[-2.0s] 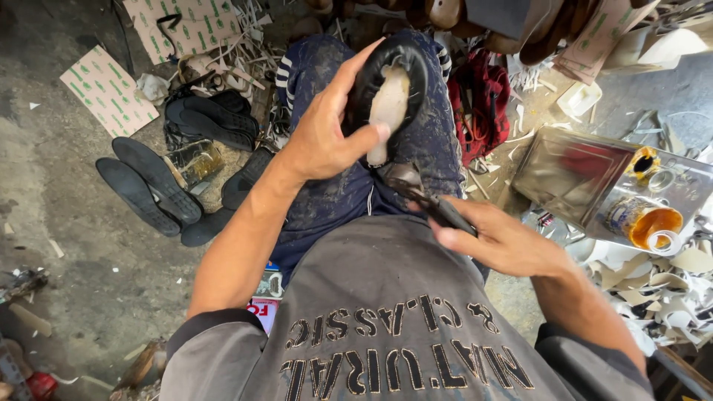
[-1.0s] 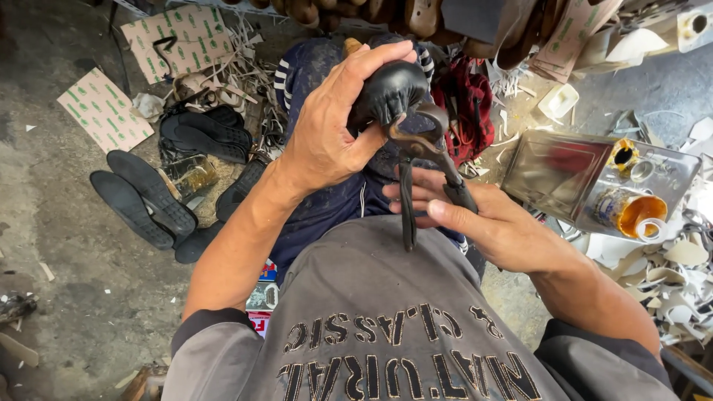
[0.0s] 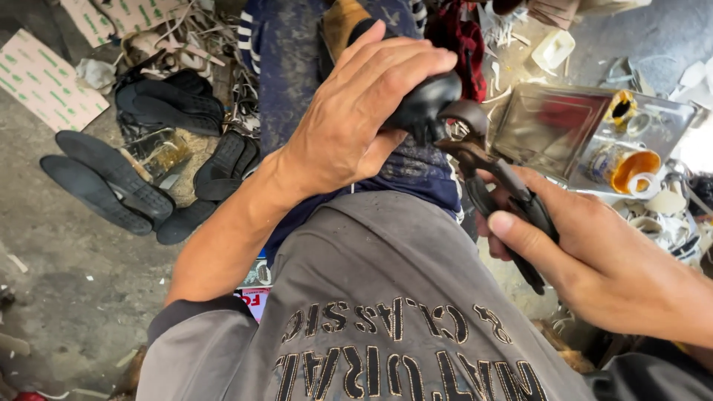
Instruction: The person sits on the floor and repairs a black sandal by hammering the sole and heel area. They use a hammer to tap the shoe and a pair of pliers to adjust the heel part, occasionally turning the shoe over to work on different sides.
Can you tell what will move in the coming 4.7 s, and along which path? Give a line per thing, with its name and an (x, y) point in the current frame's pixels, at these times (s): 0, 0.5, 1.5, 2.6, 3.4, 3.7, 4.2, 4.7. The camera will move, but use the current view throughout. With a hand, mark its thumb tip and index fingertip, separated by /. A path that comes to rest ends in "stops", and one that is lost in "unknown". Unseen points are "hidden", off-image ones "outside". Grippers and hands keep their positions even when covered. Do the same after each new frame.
black sandal on a wooden last: (401, 87) (378, 58) (371, 66) (353, 45) (372, 79) (365, 76) (362, 73) (350, 45)
metal pliers with black handles: (485, 173) (418, 130) (439, 136) (395, 100) (418, 157) (419, 165) (413, 156) (409, 122)
left hand: (399, 127)/(444, 63) (377, 105)/(404, 20) (375, 101)/(400, 41) (353, 91)/(382, 4) (360, 139)/(396, 58) (386, 124)/(398, 64) (376, 110)/(387, 56) (343, 58)/outside
right hand: (494, 220)/(485, 230) (438, 182)/(430, 184) (451, 196)/(448, 223) (416, 171)/(409, 163) (432, 178)/(420, 157) (429, 177)/(416, 158) (418, 178)/(401, 151) (410, 155)/(386, 107)

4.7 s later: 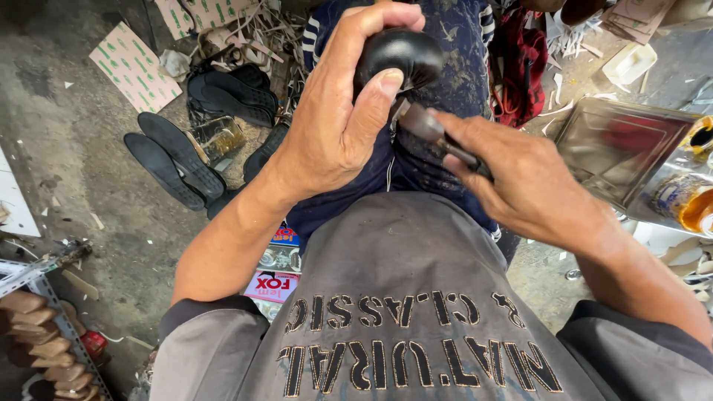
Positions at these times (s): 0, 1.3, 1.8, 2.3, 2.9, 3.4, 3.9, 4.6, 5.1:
black sandal on a wooden last: (399, 61) (427, 103) (371, 51) (368, 36) (381, 65) (362, 85) (377, 59) (404, 18) (389, 26)
metal pliers with black handles: (443, 140) (472, 172) (413, 138) (424, 97) (418, 160) (422, 158) (454, 184) stops
left hand: (390, 74)/(409, 16) (433, 121)/(449, 80) (347, 47)/(366, 5) (343, 42)/(375, 3) (362, 82)/(390, 46) (370, 97)/(391, 58) (401, 70)/outside (432, 32)/outside (418, 38)/outside
right hand: (449, 165)/(431, 116) (483, 170)/(494, 168) (428, 158)/(413, 124) (447, 121)/(425, 100) (408, 166)/(418, 168) (405, 164)/(398, 155) outside outside/(612, 13) outside

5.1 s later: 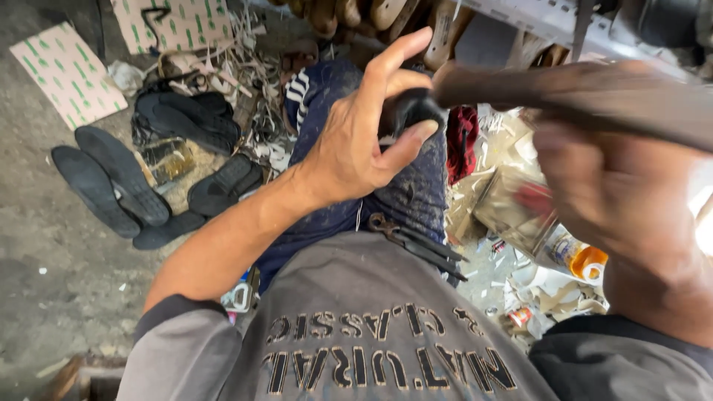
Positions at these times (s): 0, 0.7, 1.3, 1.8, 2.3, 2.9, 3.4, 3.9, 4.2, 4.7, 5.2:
black sandal on a wooden last: (412, 114) (417, 106) (365, 151) (334, 153) (322, 155) (321, 154) (320, 142) (317, 154) (320, 154) (328, 149) (323, 155)
cobbler's hammer with wooden handle: (602, 102) (600, 110) (492, 160) (395, 180) (370, 160) (424, 158) (378, 146) (348, 156) (348, 140) (544, 245) (366, 126)
left hand: (434, 127)/(415, 37) (428, 115)/(415, 27) (339, 126)/(309, 84) (324, 138)/(298, 105) (317, 140)/(286, 105) (316, 145)/(288, 110) (313, 140)/(279, 102) (316, 145)/(281, 102) (307, 138)/(272, 100) (329, 149)/(311, 116) (324, 147)/(307, 113)
right hand: (550, 114)/(527, 98) (564, 126)/(556, 108) (491, 178)/(469, 198) (383, 184)/(384, 176) (363, 167)/(364, 165) (396, 175)/(392, 178) (367, 169)/(367, 158) (350, 174)/(360, 149) (344, 166)/(358, 176) (489, 215)/(509, 211) (381, 142)/(386, 161)

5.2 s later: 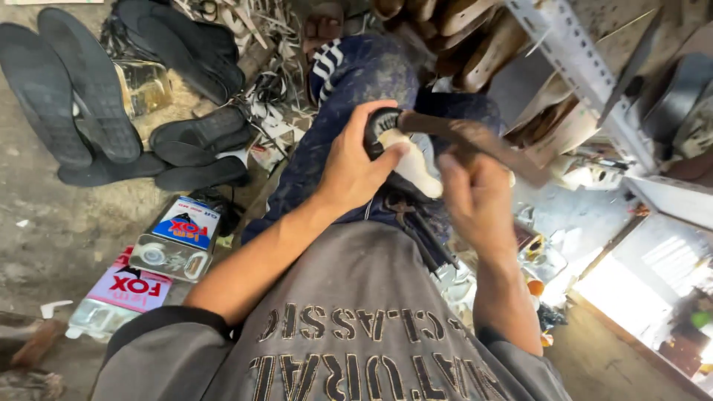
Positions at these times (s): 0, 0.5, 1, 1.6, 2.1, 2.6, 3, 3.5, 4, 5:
black sandal on a wooden last: (403, 154) (461, 206) (512, 221) (486, 183) (485, 221) (451, 233) (450, 227) (485, 171) (497, 178) (497, 178)
metal pliers with black handles: (421, 232) (421, 232) (421, 232) (482, 239) (461, 191) (463, 193) (464, 193) (477, 220) (476, 210) (470, 209)
cobbler's hammer with wooden handle: (474, 143) (584, 170) outside outside outside hidden hidden hidden hidden hidden
left hand: (410, 147)/(401, 107) (438, 235)/(491, 199) (511, 243)/(544, 211) (508, 188)/(515, 148) (485, 266)/(508, 243) (441, 278)/(443, 217) (438, 289)/(461, 251) (498, 180)/(497, 150) (497, 185)/(504, 156) (487, 173)/(482, 167)
right hand: (459, 158)/(457, 178) (619, 78)/(609, 105) (502, 182)/(508, 181) (490, 268)/(464, 236) (453, 208)/(441, 206) (449, 213)/(437, 205) (465, 215)/(438, 208) (477, 241)/(458, 228) (509, 236)/(476, 229) (499, 238)/(473, 212)

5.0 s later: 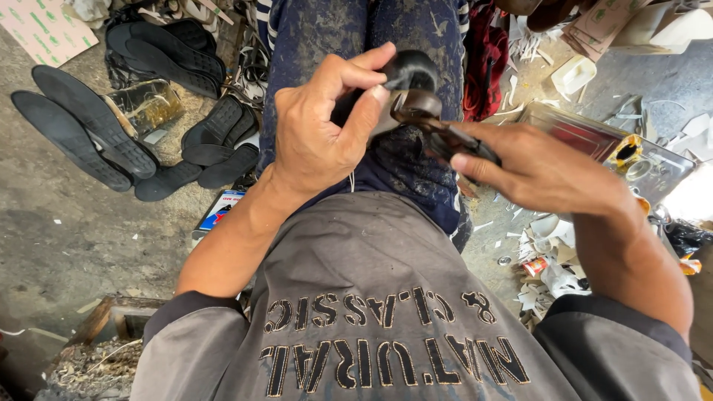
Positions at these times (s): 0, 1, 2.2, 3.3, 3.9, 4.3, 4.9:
black sandal on a wooden last: (399, 89) (410, 88) (412, 113) (414, 93) (411, 84) (403, 90) (409, 132)
metal pliers with black handles: (440, 134) (440, 159) (455, 158) (447, 150) (436, 147) (430, 152) (437, 191)
left hand: (377, 87)/(375, 81) (403, 106)/(428, 47) (416, 140)/(432, 78) (409, 132)/(418, 42) (404, 113)/(425, 50) (397, 118)/(419, 56) (399, 169)/(422, 101)
right hand: (456, 168)/(429, 139) (450, 193)/(437, 165) (458, 197)/(455, 181) (441, 181)/(438, 198) (431, 173)/(429, 151) (425, 167)/(420, 159) (431, 196)/(433, 190)

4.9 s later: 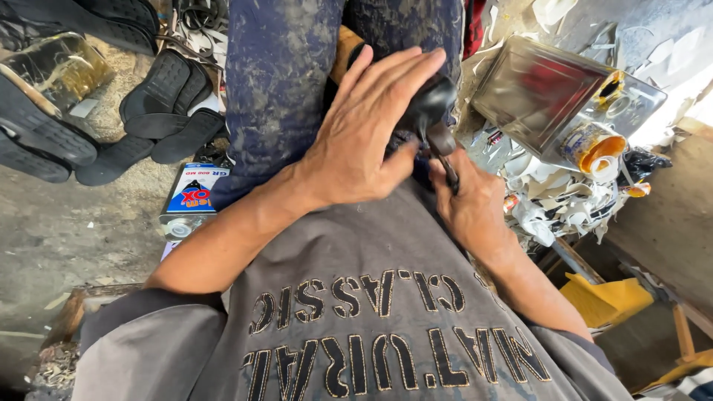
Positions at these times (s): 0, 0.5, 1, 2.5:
black sandal on a wooden last: (418, 98) (416, 99) (419, 59) (412, 73)
metal pliers with black handles: (443, 159) (437, 150) (447, 101) (418, 171)
left hand: (405, 142)/(436, 60) (425, 114)/(439, 65) (416, 64)/(419, 19) (432, 81)/(439, 41)
right hand: (436, 165)/(437, 158) (433, 162)/(437, 153) (461, 137)/(451, 96) (452, 163)/(446, 117)

